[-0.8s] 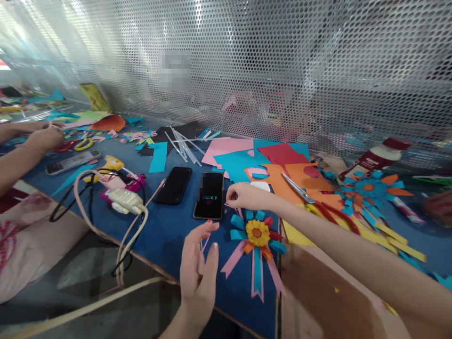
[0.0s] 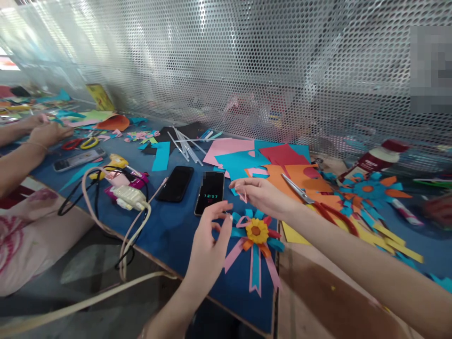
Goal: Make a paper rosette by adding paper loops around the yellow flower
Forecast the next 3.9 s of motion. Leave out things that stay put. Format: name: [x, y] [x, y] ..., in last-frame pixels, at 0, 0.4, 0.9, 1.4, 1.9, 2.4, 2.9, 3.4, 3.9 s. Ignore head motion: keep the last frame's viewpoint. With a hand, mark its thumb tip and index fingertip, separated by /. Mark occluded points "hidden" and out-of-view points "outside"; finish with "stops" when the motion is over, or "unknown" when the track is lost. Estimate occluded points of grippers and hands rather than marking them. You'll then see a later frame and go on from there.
small folded pink paper loop: [242, 196] [247, 212] [222, 204] [230, 213] [239, 242] hidden hidden hidden hidden
left hand: [230, 218]/[230, 205] [252, 218]/[252, 224] [230, 213]/[229, 222] [235, 223]/[233, 233] [244, 244]/[236, 256] [204, 209]/[217, 227] [217, 216]/[224, 219] [224, 230]/[233, 221] [226, 229]/[234, 221]
right hand: [236, 189]/[235, 191] [240, 202]/[243, 206] [247, 214]/[247, 213] [244, 199]/[244, 201] [246, 220]/[237, 216] [247, 203]/[248, 205] [240, 207]/[242, 210] [240, 209]/[244, 213] [242, 202]/[242, 205]

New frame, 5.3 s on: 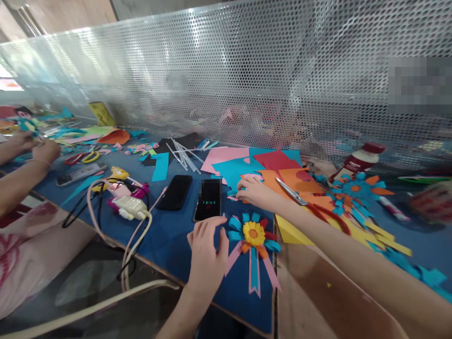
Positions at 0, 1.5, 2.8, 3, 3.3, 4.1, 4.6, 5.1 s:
left hand: [220, 230]/[228, 221] [211, 231]/[215, 224] [228, 230]/[229, 230] [231, 230]/[229, 232] [231, 231]/[230, 233] [231, 231]/[230, 234] [217, 229]/[220, 226] [206, 233]/[210, 233]
right hand: [242, 197]/[238, 201] [240, 221]/[236, 226] [239, 211]/[239, 213] [242, 212]/[244, 215] [240, 212]/[242, 215] [240, 217]/[243, 220] [242, 211]/[237, 210] [260, 218]/[251, 214]

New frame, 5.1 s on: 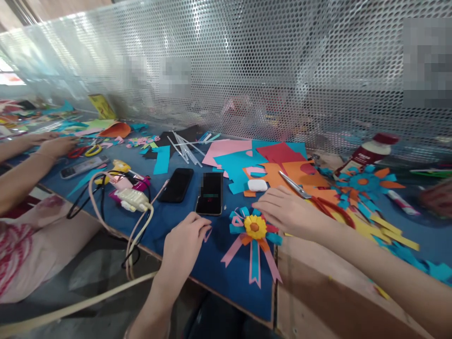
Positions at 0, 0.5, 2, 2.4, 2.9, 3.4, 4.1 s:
thin pink paper loop: [208, 234] [220, 226] [225, 221] [226, 223] [227, 223] [229, 226] [254, 198]
left hand: [207, 225]/[211, 225] [216, 221]/[220, 218] [217, 219]/[216, 214] [218, 220]/[217, 216] [219, 221]/[218, 216] [223, 223]/[220, 217] [246, 197]/[249, 195]
right hand: [261, 211]/[253, 207] [279, 228]/[269, 224] [238, 214]/[237, 217] [238, 215]/[237, 217] [238, 216]/[236, 218] [245, 212]/[238, 213] [298, 236]/[286, 234]

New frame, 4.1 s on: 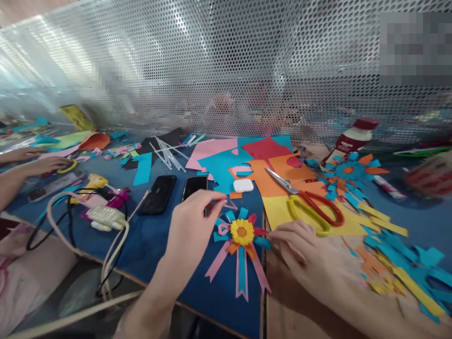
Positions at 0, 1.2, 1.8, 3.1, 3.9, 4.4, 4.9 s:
thin pink paper loop: [230, 204] [235, 212] [234, 212] [230, 215] stops
left hand: [222, 204]/[226, 201] [235, 202]/[237, 207] [232, 200]/[236, 205] [231, 206]/[231, 209] stops
right hand: [282, 240]/[269, 239] [285, 240]/[272, 242] [284, 241]/[272, 243] [283, 241]/[271, 243] [277, 233]/[268, 229] [244, 211]/[247, 213] [242, 206]/[243, 209]

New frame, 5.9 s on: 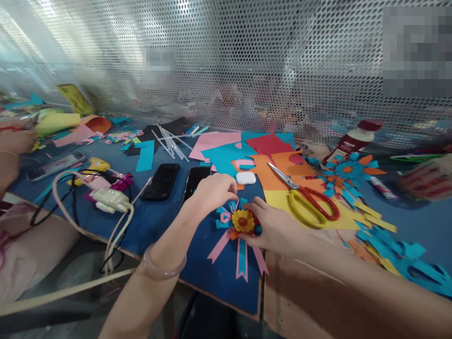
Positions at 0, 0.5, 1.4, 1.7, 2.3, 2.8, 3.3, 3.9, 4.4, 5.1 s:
left hand: [238, 197]/[234, 197] [236, 196]/[234, 198] [237, 202]/[232, 202] [239, 198]/[234, 197] [243, 186]/[234, 189] [242, 188]/[230, 194] [244, 189]/[231, 194] [228, 183]/[226, 187] [238, 188]/[235, 188] [241, 189]/[237, 191]
right hand: [241, 234]/[244, 211] [242, 231]/[245, 213] [240, 234]/[246, 212] [246, 217]/[249, 207] [286, 209]/[279, 207] [285, 214]/[280, 212] [284, 215]/[280, 214] [283, 217]/[279, 215] [282, 216]/[278, 217] unknown

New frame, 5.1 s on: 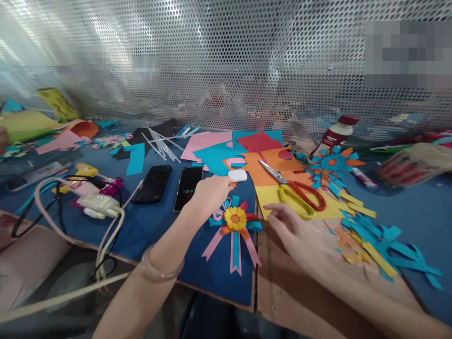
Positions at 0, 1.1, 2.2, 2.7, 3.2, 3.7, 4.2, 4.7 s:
blue paper loop: [254, 226] [261, 207] [251, 207] stops
left hand: [232, 187]/[229, 188] [240, 207]/[239, 210] [236, 205]/[237, 208] [237, 205]/[238, 207] [241, 182]/[243, 183] [220, 152]/[225, 147] [198, 149]/[199, 137] [236, 168]/[244, 160]

